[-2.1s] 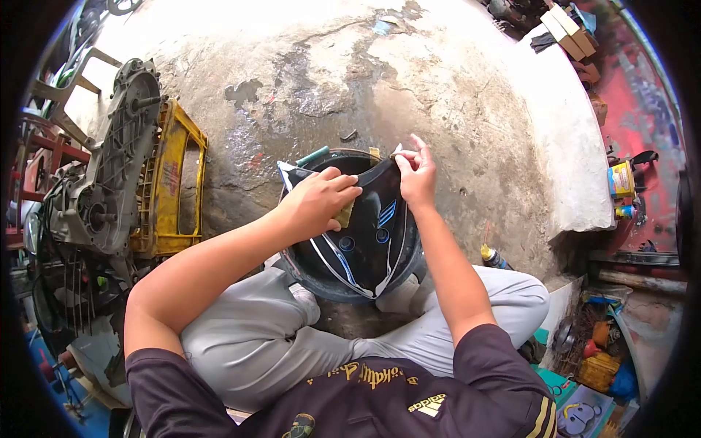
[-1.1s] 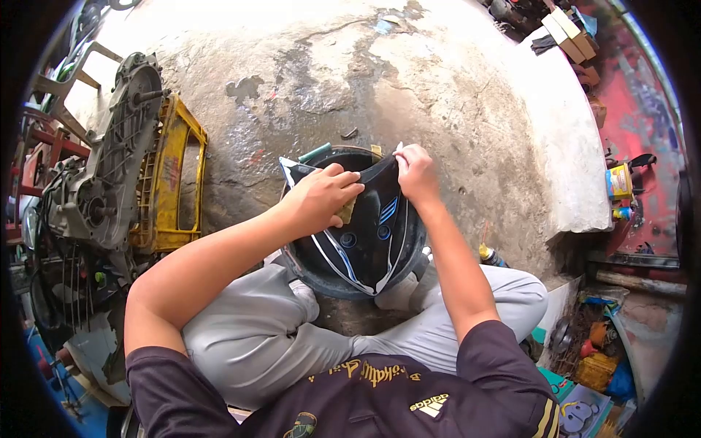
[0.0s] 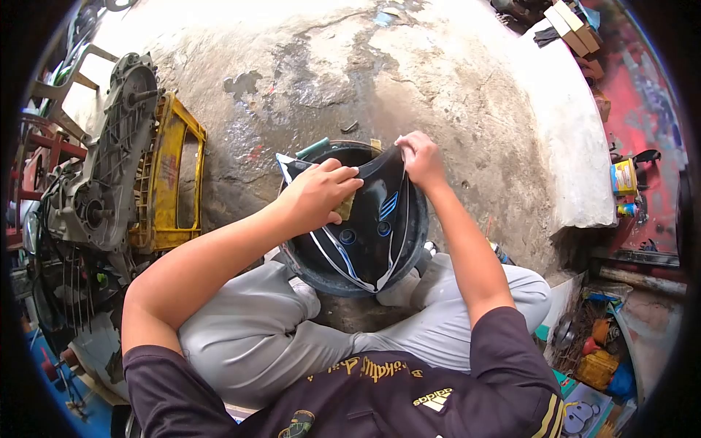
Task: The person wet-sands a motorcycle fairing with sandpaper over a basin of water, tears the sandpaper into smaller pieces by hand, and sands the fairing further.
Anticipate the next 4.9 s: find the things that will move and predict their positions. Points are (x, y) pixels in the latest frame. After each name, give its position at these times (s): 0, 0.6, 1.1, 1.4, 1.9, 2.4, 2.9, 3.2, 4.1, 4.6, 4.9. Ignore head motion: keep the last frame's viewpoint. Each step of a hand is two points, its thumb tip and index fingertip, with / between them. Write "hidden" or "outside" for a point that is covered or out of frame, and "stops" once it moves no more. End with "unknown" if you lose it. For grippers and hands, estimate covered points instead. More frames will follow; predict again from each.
small folded sandpaper piece: hidden hidden hidden hidden (386, 160) (399, 160) (404, 171) (403, 174) (396, 224) (391, 253) (400, 243)
left hand: (334, 222)/(360, 183) (333, 220)/(360, 183) (334, 223)/(361, 183) (334, 224)/(361, 184) (336, 224)/(362, 184) (334, 222)/(360, 182) (336, 222)/(362, 181) (336, 220)/(362, 179) (333, 222)/(356, 188) (332, 217)/(359, 183) (336, 205)/(353, 199)
right hand: (404, 146)/(400, 145) (398, 152)/(394, 151) (393, 155)/(389, 153) (399, 153)/(394, 151) (394, 164)/(390, 161) (404, 162)/(401, 160) (406, 173)/(405, 169) (405, 175)/(405, 173) (391, 241)/(393, 241) (394, 256)/(395, 255) (403, 245)/(403, 243)

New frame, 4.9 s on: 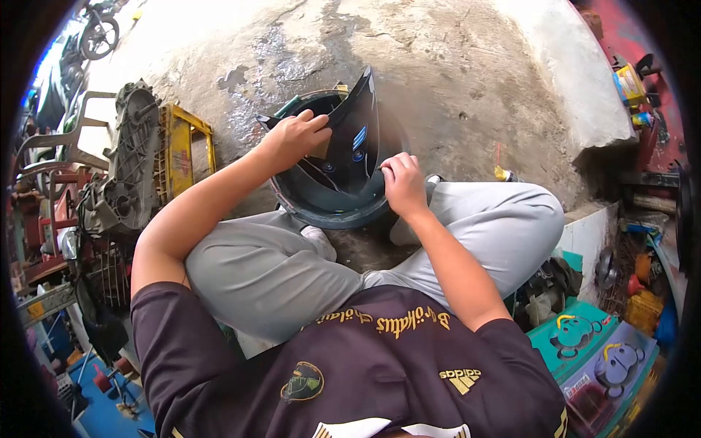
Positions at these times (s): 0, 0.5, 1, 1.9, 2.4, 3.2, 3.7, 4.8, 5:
larger yellow-brown sandpaper piece: (320, 147) (316, 136) (311, 128) (317, 142) (301, 139) (320, 155) (322, 161) hidden hidden
small folded sandpaper piece: (381, 168) (373, 160) (369, 170) (370, 160) (379, 150) (374, 172) (374, 180) (372, 181) (371, 172)
left hand: (310, 144)/(323, 135) (305, 135)/(332, 115) (300, 129)/(337, 101) (305, 137)/(341, 121) (293, 131)/(318, 107) (307, 152)/(339, 140) (323, 181)/(352, 147) unknown
right hand: (384, 170)/(384, 168) (380, 162)/(380, 160) (375, 171)/(375, 171) (377, 162)/(376, 160) (384, 151)/(384, 149) (380, 177)/(378, 171) (376, 189)/(373, 182) (376, 191)/(374, 183) (376, 184)/(373, 174)

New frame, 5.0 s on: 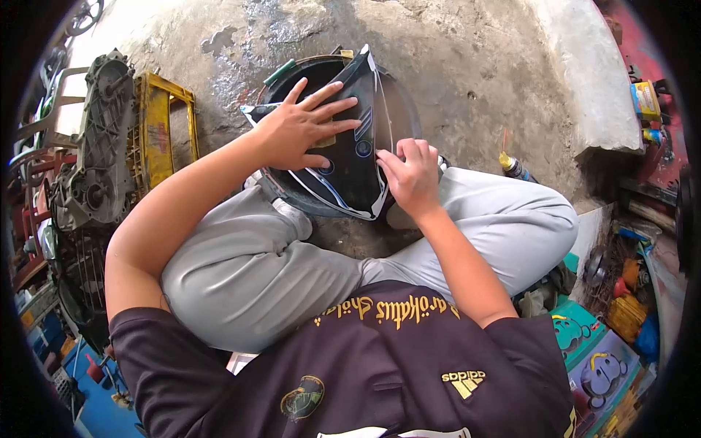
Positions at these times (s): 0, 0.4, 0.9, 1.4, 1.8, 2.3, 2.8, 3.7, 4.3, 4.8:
small folded sandpaper piece: (378, 154) (378, 159) (379, 166) (378, 159) (380, 183) (382, 184) (381, 194) (381, 190) (382, 192) hidden
right hand: (382, 168)/(380, 158) (381, 168)/(381, 160) (383, 174)/(381, 168) (385, 170)/(380, 162) (385, 194)/(382, 185) (384, 193)/(384, 185) (383, 201)/(383, 194) (387, 198)/(384, 190) (386, 199)/(383, 192) (375, 210)/(382, 181)

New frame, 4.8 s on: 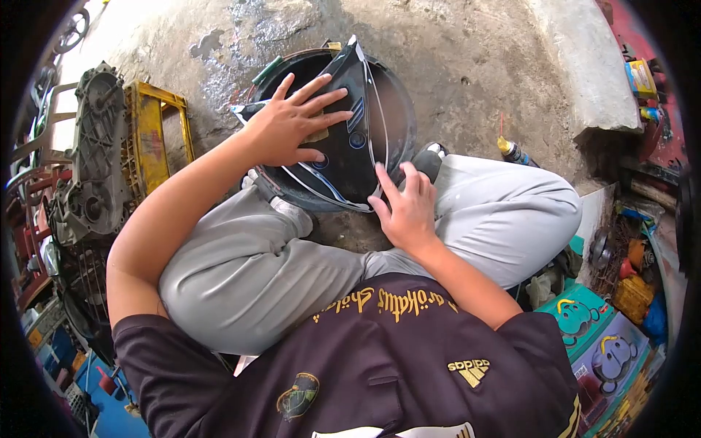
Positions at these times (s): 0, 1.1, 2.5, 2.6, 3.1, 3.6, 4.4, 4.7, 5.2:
right hand: (374, 202)/(378, 172) (369, 207)/(380, 167) (357, 204)/(378, 159) (358, 199)/(378, 155) (357, 195)/(377, 150) (350, 180)/(378, 136) (350, 82)/(365, 61) (361, 177)/(375, 134) (356, 204)/(375, 154)

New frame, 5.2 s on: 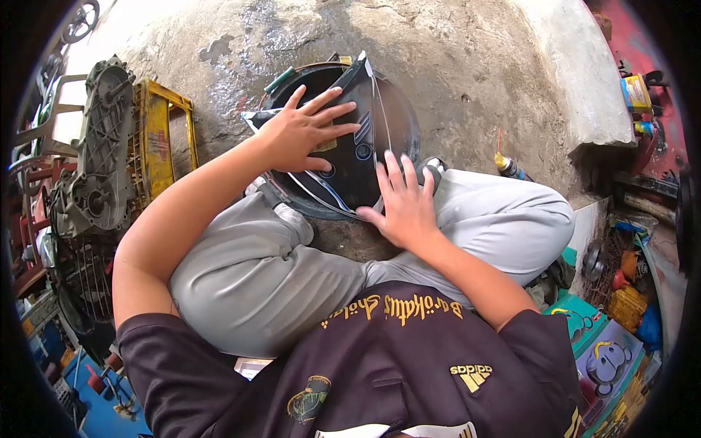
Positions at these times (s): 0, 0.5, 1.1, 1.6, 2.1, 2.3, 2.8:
right hand: (362, 213)/(382, 166) (360, 228)/(384, 176) (356, 219)/(380, 164) (355, 208)/(381, 160) (355, 189)/(378, 147) (361, 194)/(379, 152) (359, 186)/(380, 145)

